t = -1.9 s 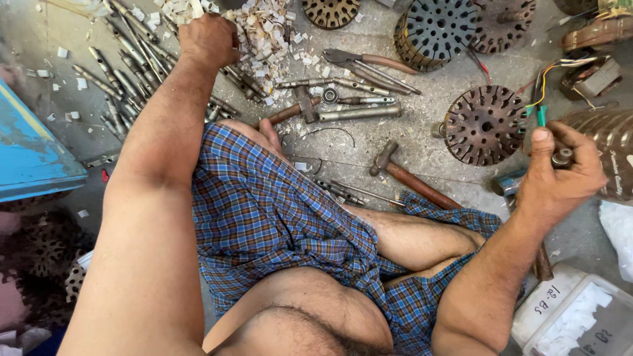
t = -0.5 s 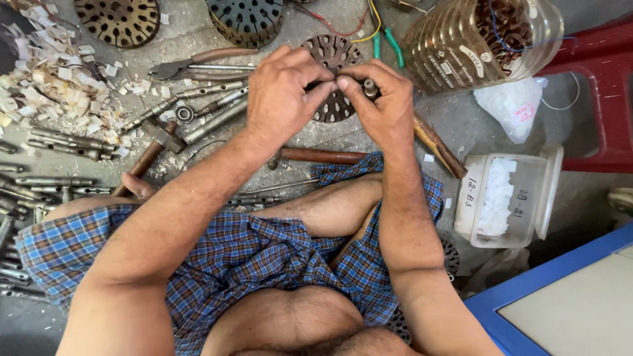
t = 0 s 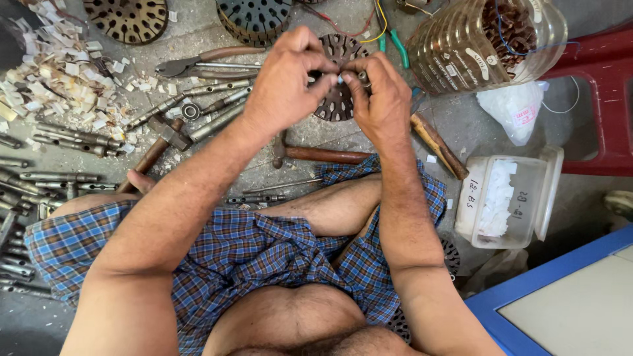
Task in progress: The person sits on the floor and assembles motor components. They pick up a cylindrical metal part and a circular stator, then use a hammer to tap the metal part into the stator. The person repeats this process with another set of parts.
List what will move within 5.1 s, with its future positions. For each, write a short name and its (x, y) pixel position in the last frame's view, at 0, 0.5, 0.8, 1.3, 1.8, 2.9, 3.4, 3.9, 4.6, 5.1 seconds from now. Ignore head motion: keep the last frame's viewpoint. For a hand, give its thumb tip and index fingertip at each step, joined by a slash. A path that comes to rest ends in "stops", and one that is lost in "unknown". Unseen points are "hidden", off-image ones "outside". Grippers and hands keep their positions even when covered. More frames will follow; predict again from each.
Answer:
short steel shaft: (363, 78) (379, 78) (390, 78) (409, 78) (379, 84) (355, 66) (350, 74) (348, 75) (347, 77) (342, 74)
left hand: (335, 82)/(331, 72) (335, 82)/(329, 72) (333, 82)/(327, 73) (334, 75)/(323, 69) (333, 78)/(326, 71) (333, 88)/(325, 66) (332, 83)/(327, 67) (332, 84)/(327, 74) (323, 84)/(327, 44) (322, 83)/(307, 33)
right hand: (346, 74)/(352, 67) (345, 75)/(351, 66) (344, 79)/(347, 67) (381, 77)/(398, 41) (367, 88)/(380, 55) (349, 77)/(356, 30) (354, 81)/(351, 56) (351, 86)/(347, 58) (347, 90)/(345, 64) (335, 84)/(336, 63)

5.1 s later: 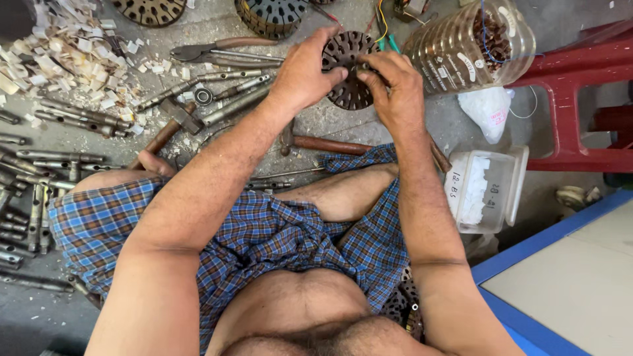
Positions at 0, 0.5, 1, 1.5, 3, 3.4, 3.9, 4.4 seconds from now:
short steel shaft: (363, 67) (366, 76) (368, 86) stops
thick steel pipe: (235, 106) (235, 106) (270, 94) (402, 53) (437, 65) (429, 65) (441, 69) (438, 67)
hammer with reddish-brown handle: (324, 144) (324, 144) (310, 143) (362, 125) (482, 259) stops
hammer with yellowish handle and blue head: (439, 156) (439, 156) (439, 156) (439, 156) (424, 126) (564, 108) (552, 104) (496, 83)
left hand: (345, 75)/(334, 27) (289, 38)/(286, 26) (252, 88)/(250, 82) (352, 56)/(334, 27) (397, 55)/(384, 31) (395, 53)/(380, 33) (401, 60)/(379, 45) (394, 61)/(384, 35)
right hand: (360, 75)/(363, 56) (364, 77)/(367, 60) (327, 154)/(319, 137) (352, 141)/(366, 123) (419, 137)/(429, 118) (517, 110)/(566, 79) (535, 108)/(571, 74) (476, 106)/(507, 71)

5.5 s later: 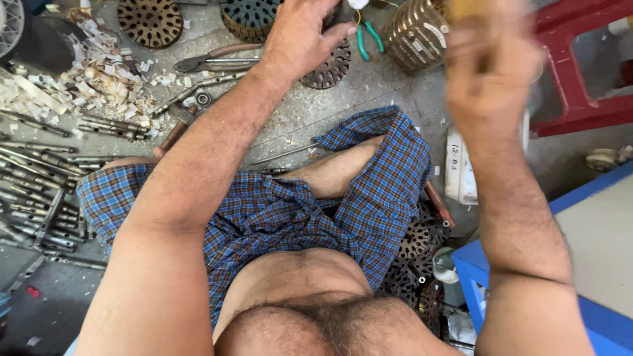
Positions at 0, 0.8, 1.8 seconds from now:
thick steel pipe: (346, 7) outside (219, 146)
hammer with yellowish handle and blue head: (473, 15) (426, 42) hidden
left hand: (351, 33)/(342, 3) (342, 14)/outside (261, 102)/(259, 94)
right hand: (431, 36)/(435, 13) (414, 66)/(437, 31) (306, 112)/(328, 20)

